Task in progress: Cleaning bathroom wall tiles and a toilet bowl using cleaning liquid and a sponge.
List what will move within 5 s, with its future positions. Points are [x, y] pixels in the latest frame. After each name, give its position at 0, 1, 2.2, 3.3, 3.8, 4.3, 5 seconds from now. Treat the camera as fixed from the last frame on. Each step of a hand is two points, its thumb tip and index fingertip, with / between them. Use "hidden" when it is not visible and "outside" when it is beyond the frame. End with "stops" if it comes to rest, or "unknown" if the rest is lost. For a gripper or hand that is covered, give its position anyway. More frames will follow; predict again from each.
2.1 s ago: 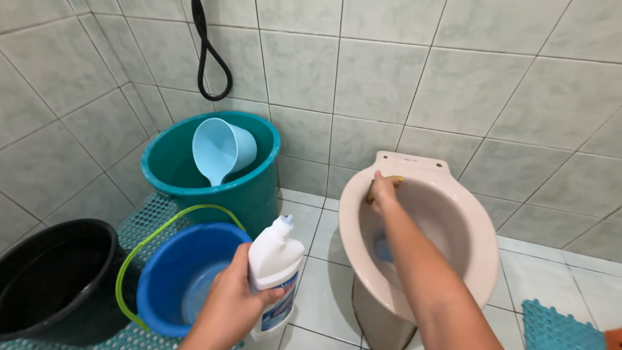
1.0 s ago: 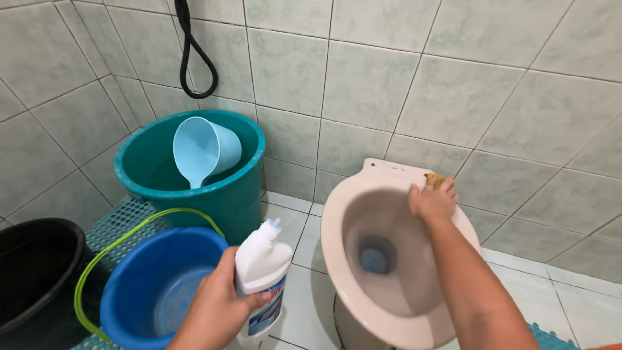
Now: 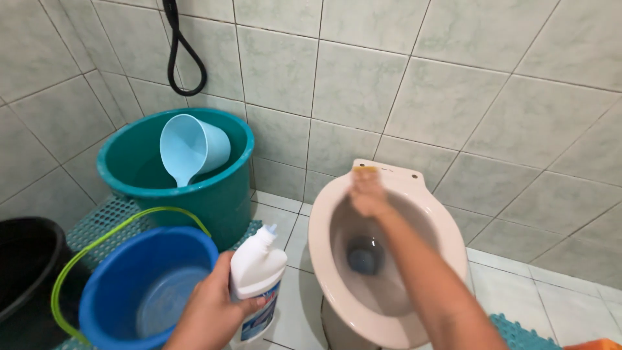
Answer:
white cleaning liquid bottle: [257, 287] [239, 319] [297, 299] [314, 208] [326, 150] [366, 18] hidden
green and yellow sponge: [365, 174] [336, 303] [393, 326] [389, 227] [416, 189] [489, 110] hidden
left hand: [268, 297]/[249, 252] [252, 333]/[224, 292] [311, 305]/[295, 281] [316, 217]/[328, 184] [327, 166]/[346, 117] [368, 57]/outside unknown
right hand: [349, 190]/[354, 174] [356, 346]/[330, 318] outside/[390, 326] [413, 211]/[390, 212] [444, 168]/[407, 166] [537, 66]/[461, 78] unknown

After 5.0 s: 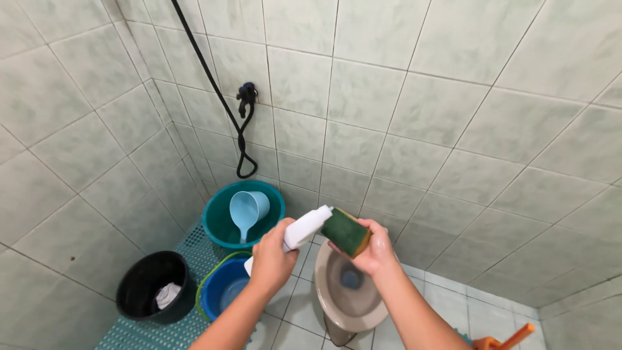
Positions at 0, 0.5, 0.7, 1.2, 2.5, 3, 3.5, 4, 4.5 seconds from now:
white cleaning liquid bottle: [288, 240] [260, 215] [253, 208] [203, 174] [172, 45] [226, 10] outside outside outside
green and yellow sponge: [346, 232] [340, 202] [340, 187] [308, 145] [287, 35] outside outside outside [341, 18]
left hand: [297, 250]/[295, 223] [275, 235]/[265, 191] [271, 229]/[258, 182] [227, 181]/[197, 133] [194, 46]/[163, 30] [240, 20]/outside [249, 8]/outside [239, 2]/outside [225, 5]/outside
right hand: [360, 221]/[341, 214] [362, 179]/[337, 170] [361, 156]/[342, 151] [331, 112]/[321, 110] outside/[296, 2] outside outside outside outside/[340, 6]

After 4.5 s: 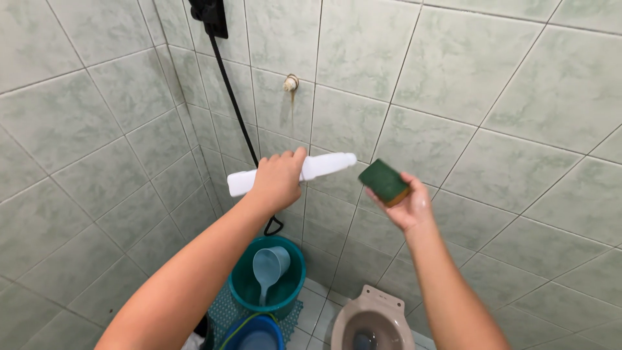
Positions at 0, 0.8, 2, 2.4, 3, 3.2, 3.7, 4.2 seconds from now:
white cleaning liquid bottle: [292, 171] [291, 155] [271, 152] [275, 163] [263, 165] [262, 161] [256, 157] [256, 152]
green and yellow sponge: [385, 183] [348, 190] [334, 181] [328, 164] [352, 68] outside [304, 19] outside
left hand: [291, 182]/[300, 162] [296, 162]/[309, 149] [279, 159]/[287, 145] [278, 178]/[271, 153] [271, 174]/[265, 151] [268, 170]/[260, 147] [262, 165]/[254, 141] [263, 159]/[254, 138]
right hand: [403, 174]/[385, 169] [368, 172]/[347, 174] [354, 166]/[332, 168] [346, 153]/[326, 155] [366, 55]/[354, 53] outside [313, 52]/[298, 27] outside

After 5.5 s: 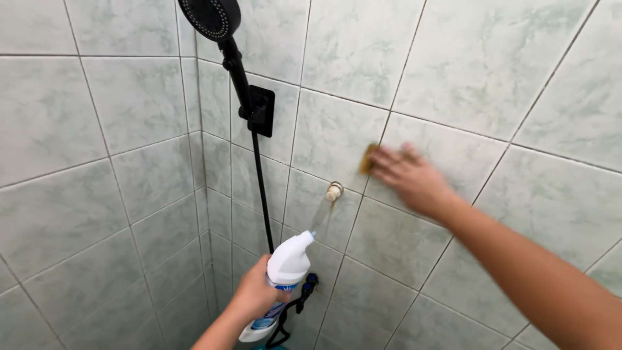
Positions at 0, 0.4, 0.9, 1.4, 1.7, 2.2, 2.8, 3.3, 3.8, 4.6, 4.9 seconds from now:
white cleaning liquid bottle: [279, 285] [267, 279] [254, 241] [247, 207] [226, 210] [204, 221] [203, 220] [200, 231] [197, 254] [242, 265] [269, 278]
green and yellow sponge: [373, 160] [383, 51] [405, 41] [315, 128] [374, 62] [311, 141] outside [295, 106] [285, 220] [367, 202] [325, 251]
left hand: [289, 297]/[280, 261] [275, 291]/[268, 259] [265, 251]/[256, 221] [259, 215]/[247, 191] [239, 218]/[226, 194] [218, 227]/[204, 204] [214, 222]/[207, 206] [212, 230]/[197, 212] [208, 259]/[197, 234] [253, 272]/[243, 244] [281, 284]/[270, 258]
right hand: [402, 184]/[372, 167] [375, 87]/[369, 55] [402, 79]/[389, 47] [324, 151]/[305, 135] [380, 96]/[364, 68] [325, 159]/[303, 146] [322, 26]/outside [304, 132]/[287, 113] [299, 241]/[278, 227] [354, 226]/[355, 202] [333, 277]/[317, 254]

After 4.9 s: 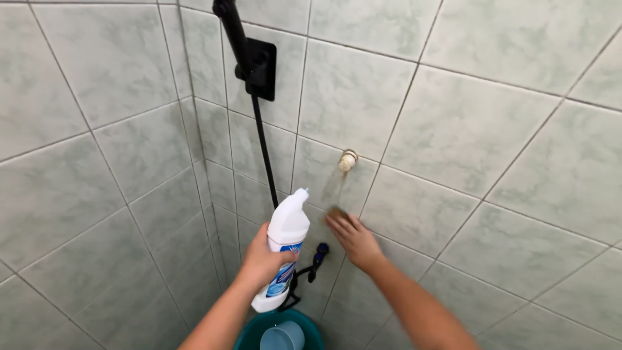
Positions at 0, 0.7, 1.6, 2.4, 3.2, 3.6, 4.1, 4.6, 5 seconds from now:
white cleaning liquid bottle: [283, 250] [271, 255] [262, 248] [284, 256] [279, 263] [287, 266] [275, 262] [261, 246] [263, 237]
green and yellow sponge: [337, 216] [318, 232] [312, 193] [341, 237] [377, 200] [368, 242] [340, 261] [323, 272] [321, 272]
left hand: [296, 256]/[282, 228] [284, 262]/[270, 232] [273, 253]/[260, 226] [296, 262]/[282, 235] [290, 270]/[277, 241] [298, 274]/[286, 242] [281, 273]/[289, 246] [277, 255]/[286, 242] [279, 245]/[288, 233]
right hand: [346, 242]/[329, 220] [327, 255]/[309, 236] [322, 216]/[305, 200] [355, 260]/[339, 243] [386, 225]/[370, 204] [379, 266]/[366, 252] [356, 255]/[342, 238] [342, 260]/[321, 257] [340, 261]/[320, 257]

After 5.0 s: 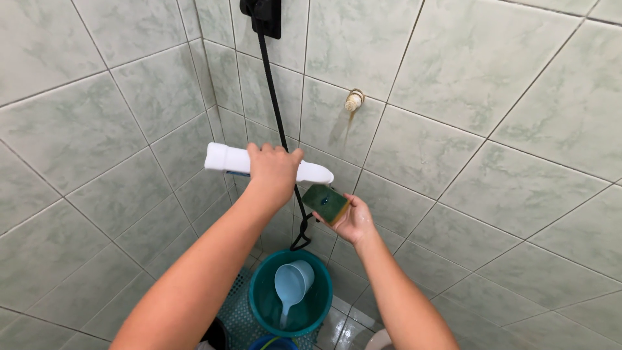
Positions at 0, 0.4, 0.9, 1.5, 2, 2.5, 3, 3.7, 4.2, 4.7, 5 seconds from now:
white cleaning liquid bottle: [268, 165] [274, 191] [278, 192] [281, 182] [277, 175] [270, 170] [281, 173] [288, 174] [287, 175] [283, 177] [279, 178]
green and yellow sponge: [326, 204] [329, 195] [349, 132] [332, 119] [336, 117] [328, 110] [347, 121] [343, 123] [336, 126] [332, 113] [350, 157]
left hand: [284, 174]/[292, 162] [281, 199]/[283, 176] [285, 204]/[274, 169] [288, 191]/[276, 160] [291, 181]/[270, 157] [282, 169]/[254, 155] [293, 179]/[273, 159] [299, 181]/[278, 157] [298, 181]/[277, 159] [294, 183]/[273, 162] [289, 185]/[270, 162]
right hand: [344, 195]/[325, 191] [349, 191]/[330, 185] [356, 158]/[345, 136] [337, 147]/[329, 128] [341, 147]/[330, 125] [338, 142]/[324, 122] [356, 148]/[344, 127] [350, 152]/[339, 129] [348, 153]/[335, 132] [339, 141]/[327, 120] [364, 179]/[348, 161]

